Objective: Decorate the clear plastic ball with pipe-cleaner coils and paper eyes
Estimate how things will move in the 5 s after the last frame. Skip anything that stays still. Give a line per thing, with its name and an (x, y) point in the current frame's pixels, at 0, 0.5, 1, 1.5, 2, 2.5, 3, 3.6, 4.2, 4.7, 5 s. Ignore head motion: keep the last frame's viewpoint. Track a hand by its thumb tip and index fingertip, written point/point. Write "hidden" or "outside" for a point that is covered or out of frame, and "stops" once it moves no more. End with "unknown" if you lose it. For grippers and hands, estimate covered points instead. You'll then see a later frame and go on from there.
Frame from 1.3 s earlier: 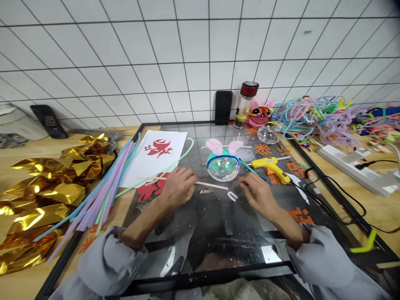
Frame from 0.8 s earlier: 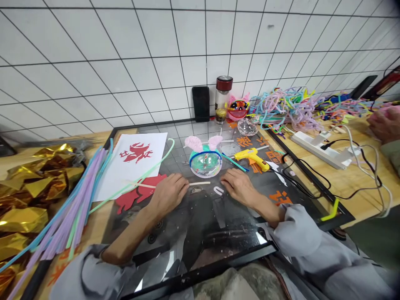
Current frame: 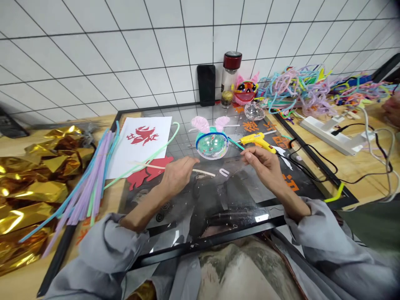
clear plastic ball with pink ears and blue trim: (212, 145) (212, 145) (212, 145) (212, 145) (212, 145) (214, 142) (212, 133) (210, 133) (210, 133) (208, 134) (212, 136)
black pipe cleaner: hidden hidden (285, 140) (213, 175) (236, 165) (226, 163) (224, 153) (223, 153) (221, 151) stops
left hand: (189, 165)/(198, 162) (211, 181)/(222, 179) (213, 182)/(221, 180) (209, 172)/(215, 171) (197, 160)/(198, 160) (213, 154)/(202, 130) (213, 144)/(201, 120) (209, 144)/(197, 127) (210, 143)/(198, 128) (214, 146)/(196, 128) (220, 146)/(198, 129)
right hand: (246, 155)/(241, 157) (242, 169)/(235, 169) (284, 141)/(289, 144) (218, 180)/(223, 184) (229, 153)/(227, 154) (220, 157)/(220, 141) (219, 146)/(219, 135) (217, 144)/(221, 138) (218, 144)/(218, 129) (217, 145)/(217, 130) (221, 146)/(220, 128)

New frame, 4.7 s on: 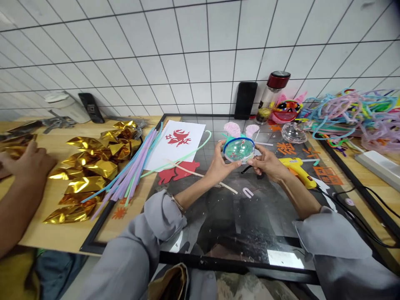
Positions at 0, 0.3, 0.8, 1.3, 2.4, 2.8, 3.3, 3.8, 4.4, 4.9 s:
black pipe cleaner: (247, 168) (249, 168) (250, 169) (250, 171) (233, 179) (239, 179) (239, 170) (242, 170) (237, 170) (236, 174)
left hand: (242, 163)/(227, 141) (248, 164)/(228, 142) (245, 165)/(232, 138) (244, 165)/(233, 137) (220, 165)/(223, 164) (237, 183)/(239, 185) (232, 174)/(231, 179) (237, 176)/(233, 183) (225, 167)/(226, 177) (229, 169)/(231, 173)
right hand: (246, 163)/(247, 146) (249, 164)/(251, 145) (249, 164)/(253, 148) (247, 167)/(254, 150) (236, 167)/(237, 163) (238, 170)/(240, 169) (246, 173)/(241, 169) (253, 170)/(247, 173) (248, 172)/(245, 175) (248, 174)/(240, 174)

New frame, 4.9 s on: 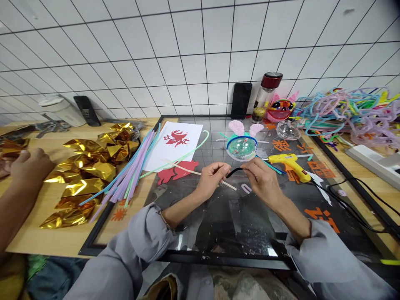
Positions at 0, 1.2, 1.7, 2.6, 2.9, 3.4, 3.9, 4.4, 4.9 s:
black pipe cleaner: (235, 170) (234, 174) (233, 173) (237, 178) (237, 178) (235, 174) stops
left hand: (229, 166)/(230, 170) (233, 177)/(234, 177) (229, 175)/(225, 183) (231, 187)/(235, 187) (233, 183)/(236, 184) (234, 177)/(233, 179) (231, 180)/(235, 178) (230, 178)/(234, 177) (229, 177)/(232, 176)
right hand: (247, 169)/(239, 170) (240, 176)/(237, 176) (240, 176)/(236, 178) (241, 178)/(240, 182) (240, 178)/(237, 181) (241, 176)/(237, 178) (241, 174)/(239, 177) (236, 176)/(237, 178) (236, 178)/(236, 180)

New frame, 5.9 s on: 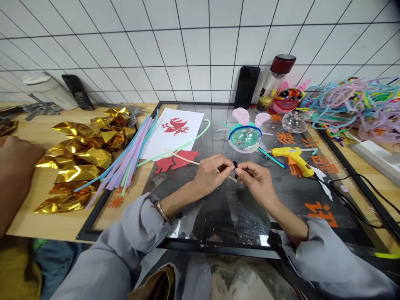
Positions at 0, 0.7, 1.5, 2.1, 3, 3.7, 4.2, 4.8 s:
left hand: (232, 166)/(231, 169) (232, 168)/(237, 164) (235, 170)/(234, 169) (238, 173)/(231, 178) (241, 166)/(238, 169) (236, 167)/(233, 172) (238, 163)/(235, 169) (243, 172)/(234, 174)
right hand: (236, 170)/(235, 173) (238, 171)/(237, 175) (241, 169)/(235, 172) (240, 170)/(236, 174) (241, 168)/(239, 170) (241, 169)/(237, 164) (245, 166)/(242, 167) (246, 167)/(240, 168)

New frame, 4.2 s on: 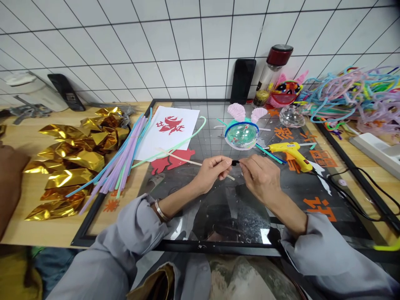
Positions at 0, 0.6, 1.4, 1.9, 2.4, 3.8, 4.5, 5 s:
left hand: (234, 161)/(232, 167) (240, 170)/(232, 173) (236, 165)/(231, 166) (238, 165)/(235, 169) (236, 171)/(230, 175) (240, 164)/(237, 168) (241, 169)/(236, 173) (239, 162)/(234, 167)

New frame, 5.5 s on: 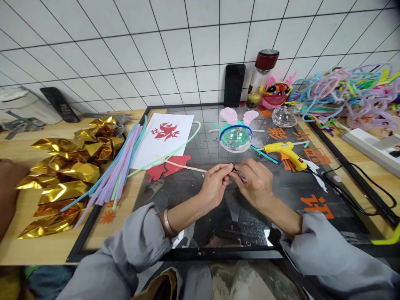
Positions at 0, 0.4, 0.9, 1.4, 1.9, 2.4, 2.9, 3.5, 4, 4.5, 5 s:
left hand: (235, 167)/(231, 171) (237, 164)/(231, 175) (236, 166)/(234, 172) (234, 165)/(232, 170) (234, 164)/(230, 168) (235, 164)/(231, 171) (234, 163)/(232, 172) (235, 165)/(232, 174) (229, 160)/(231, 172) (230, 162)/(232, 173) (236, 168)/(235, 172)
right hand: (232, 172)/(233, 171) (236, 170)/(237, 170) (239, 170)/(236, 167) (237, 170)/(232, 161) (237, 172)/(231, 163) (238, 169)/(234, 166) (237, 170)/(230, 165) (235, 169)/(230, 162) (236, 169)/(231, 166) (237, 169)/(232, 166) (238, 167)/(235, 163)

